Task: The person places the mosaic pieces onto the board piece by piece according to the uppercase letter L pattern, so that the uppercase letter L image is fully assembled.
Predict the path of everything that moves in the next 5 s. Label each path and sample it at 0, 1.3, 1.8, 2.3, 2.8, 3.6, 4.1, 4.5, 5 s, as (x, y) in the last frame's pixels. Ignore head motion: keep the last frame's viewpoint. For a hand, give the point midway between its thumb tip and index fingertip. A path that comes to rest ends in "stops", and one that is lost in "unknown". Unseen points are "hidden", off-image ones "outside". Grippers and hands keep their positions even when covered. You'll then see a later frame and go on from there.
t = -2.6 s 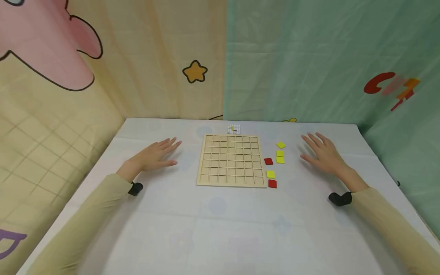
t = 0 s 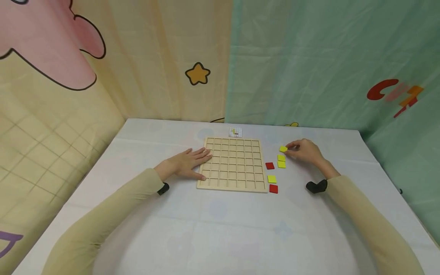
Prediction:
yellow square tile: (283, 149) (250, 144) (234, 143) (227, 145) stops
right hand: (286, 150) (251, 145) (235, 145) (228, 146) (225, 147) (224, 147) (226, 146) (233, 140) (253, 139)

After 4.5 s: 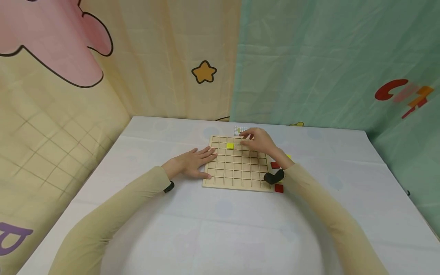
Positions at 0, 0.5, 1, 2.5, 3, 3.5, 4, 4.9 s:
yellow square tile: hidden (287, 158) (287, 158) (285, 157) (282, 154) (281, 154) (273, 149) (241, 147)
right hand: (239, 139) (259, 138) (279, 146) (287, 157) (283, 155) (282, 156) (273, 151) (241, 148)

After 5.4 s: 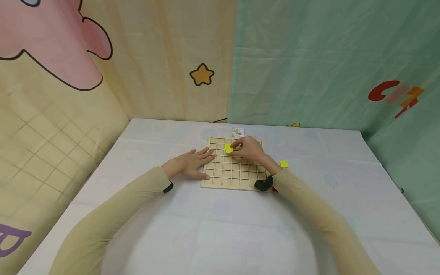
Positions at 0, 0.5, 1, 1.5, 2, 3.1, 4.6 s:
right hand: (229, 151) (227, 152) (227, 153) (232, 150) (249, 145) (281, 158) (284, 163)

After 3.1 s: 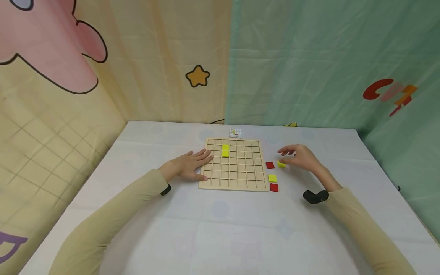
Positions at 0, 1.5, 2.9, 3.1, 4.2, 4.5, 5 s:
yellow square tile: (281, 164) (279, 160) (235, 156) (230, 156) (225, 160) stops
right hand: (278, 158) (281, 162) (236, 157) (231, 158) (225, 160) (225, 160) (229, 157)

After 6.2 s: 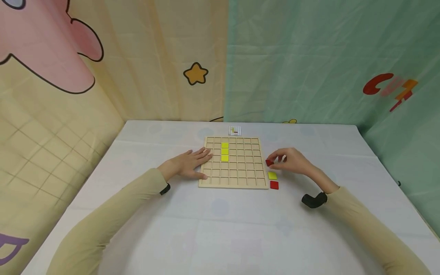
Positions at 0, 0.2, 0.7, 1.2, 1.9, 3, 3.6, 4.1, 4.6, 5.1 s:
yellow square tile: (272, 176) (272, 176) (272, 176) (272, 176) (268, 169) (232, 160) (225, 163) stops
right hand: (268, 165) (272, 169) (274, 176) (273, 177) (269, 172) (233, 162) (225, 165) stops

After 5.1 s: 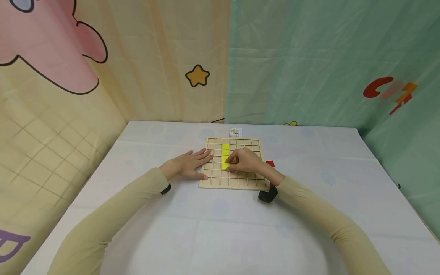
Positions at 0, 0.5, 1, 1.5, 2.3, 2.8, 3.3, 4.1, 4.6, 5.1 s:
red square tile: (270, 163) (270, 163) (270, 163) (270, 163) (270, 164) (269, 163) (265, 157) (242, 158) (235, 165) (233, 166)
right hand: (225, 167) (234, 163) (253, 158) (264, 161) (270, 165) (270, 165) (265, 159) (242, 160) (234, 166) (233, 167)

